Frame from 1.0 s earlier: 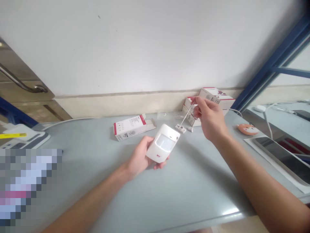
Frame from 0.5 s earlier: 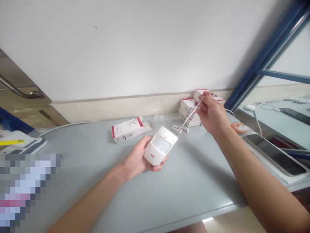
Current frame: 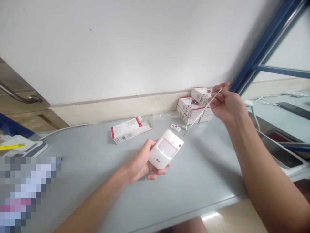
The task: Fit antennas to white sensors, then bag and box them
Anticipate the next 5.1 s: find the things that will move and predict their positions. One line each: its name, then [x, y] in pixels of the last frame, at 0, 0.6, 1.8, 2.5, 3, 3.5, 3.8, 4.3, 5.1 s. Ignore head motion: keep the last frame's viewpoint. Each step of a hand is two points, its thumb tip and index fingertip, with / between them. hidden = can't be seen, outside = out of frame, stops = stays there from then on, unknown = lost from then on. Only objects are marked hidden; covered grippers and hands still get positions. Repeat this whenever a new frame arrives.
white motion sensor with telescopic antenna: [166, 150] [157, 148] [153, 148] [151, 142] [146, 140] [140, 133] [137, 132] [137, 132] [142, 133]
clear plastic bag: [163, 117] [163, 117] [163, 117] [163, 117] [163, 117] [163, 117] [157, 115] [154, 111] [154, 113]
left hand: [159, 144]/[168, 158] [152, 141]/[158, 157] [148, 141]/[155, 152] [144, 138]/[153, 143] [140, 137]/[151, 140] [134, 133]/[143, 132] [131, 132]/[140, 130] [132, 132]/[140, 132] [134, 131]/[146, 128]
right hand: [214, 85]/[224, 85] [213, 84]/[220, 89] [206, 87]/[209, 93] [180, 102]/[183, 105] [159, 125]/[159, 128] [170, 123]/[169, 124] [171, 119]/[167, 117] [173, 116]/[167, 112] [174, 118]/[167, 117]

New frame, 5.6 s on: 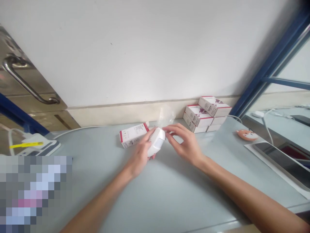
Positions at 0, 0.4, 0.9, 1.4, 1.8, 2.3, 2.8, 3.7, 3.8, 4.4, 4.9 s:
white motion sensor with telescopic antenna: [156, 142] [156, 142] [154, 140] [155, 141] [162, 142] [164, 142] [163, 142] [149, 137] [149, 136] [151, 136] [153, 137]
clear plastic bag: [166, 117] [172, 123] [165, 121] [160, 119] [162, 130] [164, 138] [163, 141] [149, 138] [150, 138] [153, 138] [154, 139]
left hand: [152, 142]/[156, 130] [153, 145]/[158, 135] [151, 140]/[155, 136] [150, 135]/[158, 135] [160, 144]/[163, 137] [163, 153]/[162, 140] [165, 154]/[163, 138] [146, 131]/[147, 126] [146, 131]/[146, 126] [148, 132]/[147, 125] [149, 133]/[147, 125]
right hand: [168, 135]/[162, 131] [169, 136]/[165, 135] [165, 144]/[160, 147] [164, 138]/[167, 135] [166, 145]/[167, 138] [170, 153]/[167, 144] [165, 158]/[164, 151] [165, 142]/[166, 145] [169, 139]/[166, 139] [163, 142]/[162, 139] [166, 134]/[162, 133]

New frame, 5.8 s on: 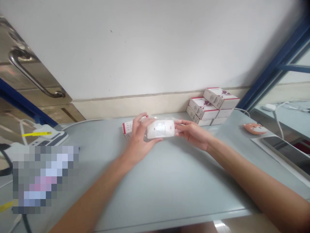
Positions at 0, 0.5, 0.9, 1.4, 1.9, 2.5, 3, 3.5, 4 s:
white motion sensor with telescopic antenna: [160, 129] [162, 131] [161, 136] [162, 124] [152, 136] [171, 119] [179, 111] [167, 113] hidden
clear plastic bag: [160, 129] [162, 131] [161, 136] [162, 124] [153, 137] [171, 119] [179, 111] [169, 111] hidden
white and red carton: [132, 129] [132, 129] [132, 129] [132, 129] [132, 129] [140, 126] [153, 127] [153, 125] [155, 125]
left hand: [161, 137]/[155, 119] [159, 131]/[157, 129] [154, 125]/[161, 123] [158, 128]/[159, 133] [146, 120]/[155, 125] [150, 127]/[149, 120] [153, 136]/[153, 116] [156, 135]/[150, 115] [157, 135]/[149, 115]
right hand: [173, 126]/[173, 125] [175, 126]/[174, 127] [172, 123]/[174, 128] [176, 118]/[177, 124] [162, 146]/[162, 136] [168, 127]/[177, 107] [172, 123]/[186, 98] [174, 122]/[179, 101] [174, 121]/[171, 112]

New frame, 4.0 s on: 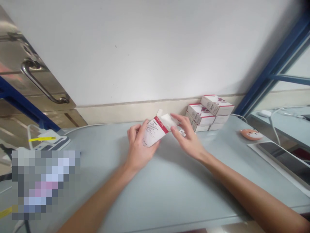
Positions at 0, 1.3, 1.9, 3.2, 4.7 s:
white and red carton: [155, 132] [160, 142] [151, 135] stops
small white mounting plate: [181, 131] [161, 134] [153, 130] [155, 131] [157, 132]
left hand: [156, 141]/[149, 123] [164, 149]/[153, 134] [158, 138]/[140, 122] [159, 142]/[141, 124] [161, 143]/[141, 126]
right hand: [172, 128]/[169, 119] [169, 137]/[160, 137] [188, 130]/[187, 131] unknown

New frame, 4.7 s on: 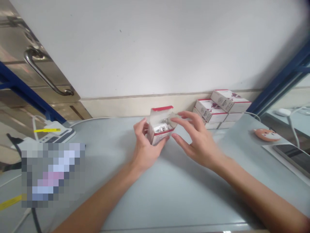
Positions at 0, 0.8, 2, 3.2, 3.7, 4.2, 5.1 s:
white and red carton: [161, 131] [168, 140] [157, 135] [143, 126] [136, 120] [131, 122] [131, 122]
white and red carton: [210, 111] [210, 111] [210, 111] [210, 111] [210, 111] [206, 112] [169, 132]
left hand: [167, 139]/[146, 120] [173, 145]/[164, 130] [148, 123]/[148, 123] [144, 128]/[144, 121] [131, 136]/[139, 124] [126, 135]/[135, 124] [166, 139]/[159, 122]
right hand: [176, 134]/[172, 124] [176, 136]/[181, 138] [166, 148]/[166, 126] [169, 127]/[164, 113] [205, 113]/[203, 104] [203, 116]/[197, 107] [167, 137]/[168, 122]

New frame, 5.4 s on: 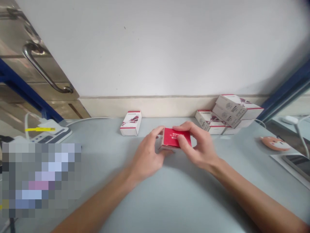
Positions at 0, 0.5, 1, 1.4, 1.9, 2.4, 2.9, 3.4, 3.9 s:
white and red carton: [175, 140] [175, 141] [173, 139] [181, 149] [178, 149] [170, 140] [162, 139] [163, 137] [165, 137]
left hand: [170, 149]/[163, 128] [168, 149]/[163, 129] [167, 147]/[161, 128] [162, 148]/[173, 139] [164, 151]/[176, 155] [166, 145]/[171, 137] [157, 141]/[162, 144] [154, 140]/[164, 138] [153, 142]/[164, 144]
right hand: [177, 139]/[175, 134] [184, 134]/[173, 134] [174, 142]/[170, 131] [189, 121]/[183, 132] [186, 129]/[179, 128] [180, 134]/[183, 135] [178, 138]/[171, 132] [176, 138]/[172, 134] [176, 135]/[175, 136]

